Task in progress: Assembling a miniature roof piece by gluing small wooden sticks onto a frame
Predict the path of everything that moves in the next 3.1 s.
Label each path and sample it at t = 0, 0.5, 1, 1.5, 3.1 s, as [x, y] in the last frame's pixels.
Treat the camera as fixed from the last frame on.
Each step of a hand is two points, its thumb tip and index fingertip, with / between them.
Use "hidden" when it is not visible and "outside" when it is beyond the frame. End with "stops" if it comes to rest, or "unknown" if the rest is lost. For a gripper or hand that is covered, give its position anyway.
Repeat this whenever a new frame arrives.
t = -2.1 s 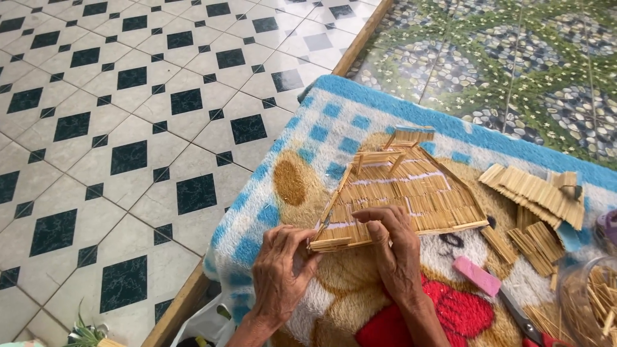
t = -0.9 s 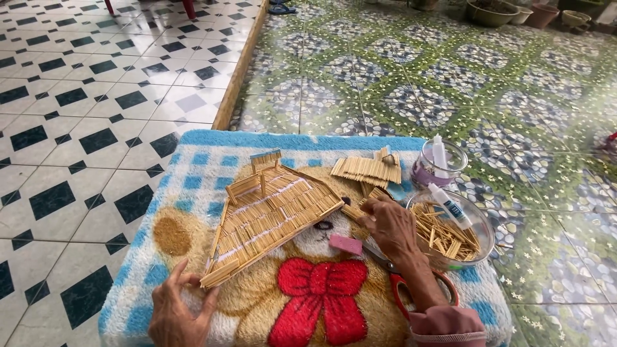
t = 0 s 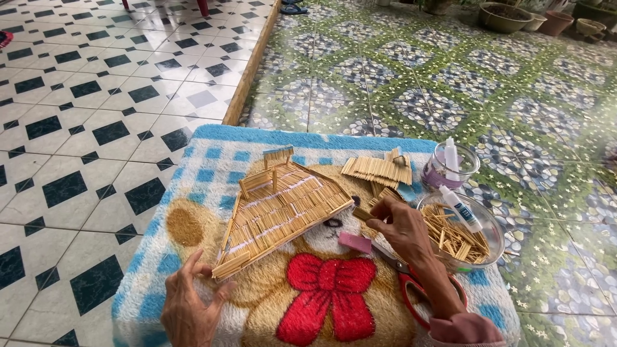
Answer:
small flat panel of glued sticks: [364, 216] [361, 249] [337, 265] [302, 270] [302, 265]
right hand: [368, 225]/[371, 219] [364, 262]/[360, 252] [340, 278]/[338, 272] [310, 274]/[306, 272] [309, 267]/[308, 257]

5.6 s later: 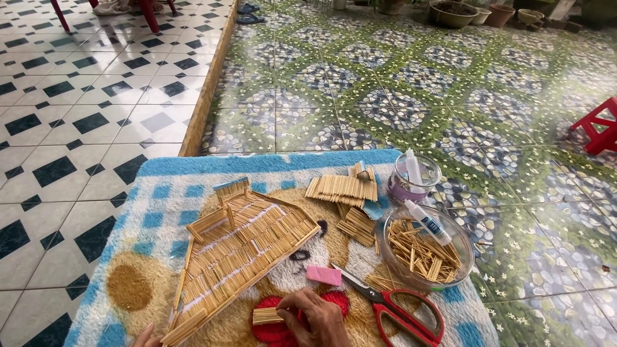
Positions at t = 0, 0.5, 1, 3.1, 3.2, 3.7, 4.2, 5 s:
small flat panel of glued sticks: [269, 315] [270, 317] [266, 317] [257, 322] [256, 321] [259, 321] [263, 322] [271, 318]
long wooden chopstick: hidden hidden hidden hidden hidden hidden outside [186, 339]
right hand: [278, 311]/[281, 309] [278, 312]/[281, 310] [277, 314]/[280, 312] [270, 321]/[269, 313] [270, 321]/[269, 314] [273, 319]/[272, 313] [275, 319]/[275, 312] [299, 307]/[286, 308]

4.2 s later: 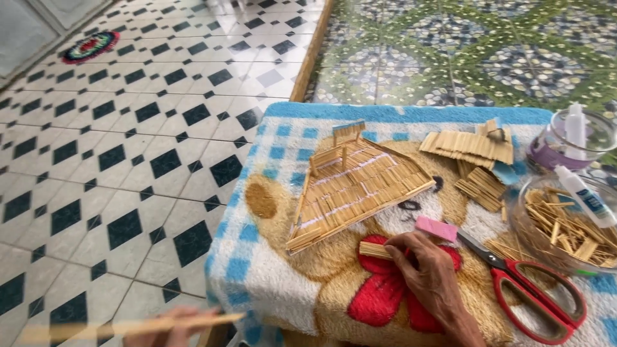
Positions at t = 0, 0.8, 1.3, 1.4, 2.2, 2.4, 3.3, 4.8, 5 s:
long wooden chopstick: [135, 327] [327, 236] [340, 244] [341, 244] [341, 244] [341, 244] [345, 241] [333, 250] [313, 236]
left hand: [188, 298]/[200, 307] [346, 244]/[345, 234] [370, 255]/[364, 245] [372, 255]/[368, 246] [352, 253]/[351, 239] [352, 251]/[351, 238] [322, 243]/[328, 229] [330, 253]/[328, 244] [326, 237]/[326, 231]
right hand: [387, 251]/[387, 246] [417, 244]/[402, 243] [420, 271]/[421, 261] [417, 271]/[418, 260] [413, 272]/[414, 262] [413, 271]/[415, 263] [426, 279]/[432, 265] [436, 276]/[438, 270] [436, 263]/[429, 257]

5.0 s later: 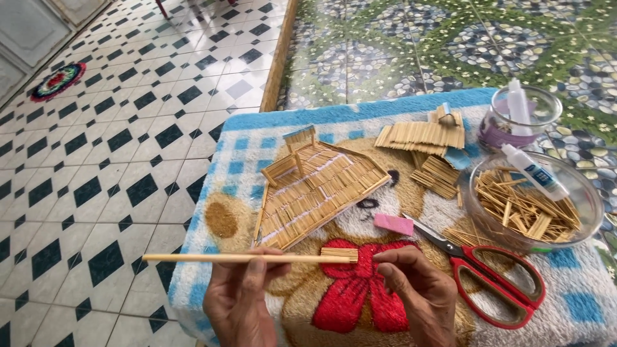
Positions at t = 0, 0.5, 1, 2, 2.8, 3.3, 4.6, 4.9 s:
long wooden chopstick: [248, 258] [242, 180] [254, 176] [288, 186] [313, 124] [295, 143] stops
left hand: [261, 258]/[264, 250] [258, 194]/[254, 192] [268, 191]/[264, 191] [273, 213]/[272, 198] [258, 271]/[245, 245] [259, 264]/[246, 241] [257, 255]/[251, 252] [254, 253]/[251, 253]
right hand: [383, 266]/[377, 261] [368, 265]/[363, 259] [369, 264]/[362, 258] [267, 204]/[262, 189] [303, 131]/[303, 118] [288, 149]/[287, 143] stops

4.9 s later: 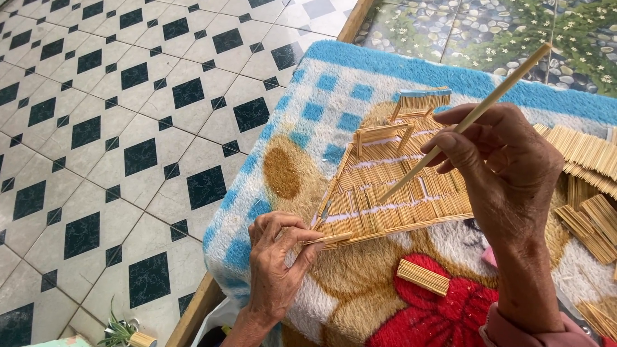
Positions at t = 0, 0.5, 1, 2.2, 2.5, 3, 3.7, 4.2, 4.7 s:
small flat panel of glued sticks: [330, 239] [324, 235] [399, 274] [592, 224] stops
long wooden chopstick: [465, 124] [458, 126] [561, 104] outside [455, 131] [412, 143] [409, 147] [411, 146] [414, 151]
left hand: [322, 240]/[318, 239] [319, 239]/[313, 232] [398, 271]/[401, 259] [424, 204]/[428, 195] [313, 122]/[319, 122] [312, 126]/[319, 125] stops
right hand: [443, 131]/[443, 122] [436, 134]/[440, 125] [528, 106]/[533, 98] outside [435, 138]/[439, 122] [398, 152]/[396, 144] [393, 159]/[387, 146] [400, 156]/[387, 143] [397, 162]/[387, 152]

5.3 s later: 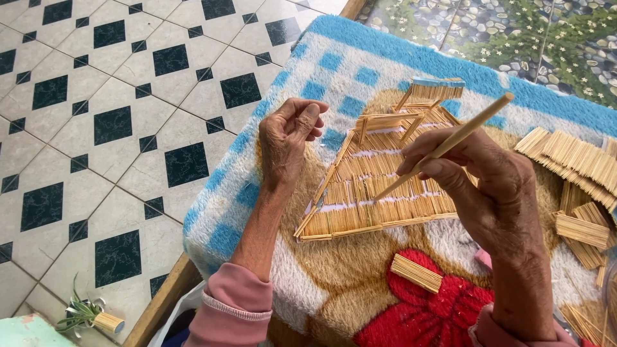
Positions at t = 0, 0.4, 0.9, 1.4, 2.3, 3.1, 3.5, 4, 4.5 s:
long wooden chopstick: [443, 147] [446, 145] [456, 130] [437, 137] [410, 140] [404, 138] [407, 140] stops
left hand: [317, 106]/[325, 108] [316, 106]/[324, 110] [317, 107]/[326, 109] [318, 106]/[326, 109] [325, 109]/[330, 108] [325, 109]/[328, 109] [322, 109]/[326, 108] [322, 110]/[328, 108] [344, 124]/[345, 120]
right hand: [425, 162]/[408, 151] [431, 162]/[413, 153] [433, 145]/[428, 132] [419, 155]/[410, 144] [396, 154]/[393, 149] [389, 157]/[391, 156] stops

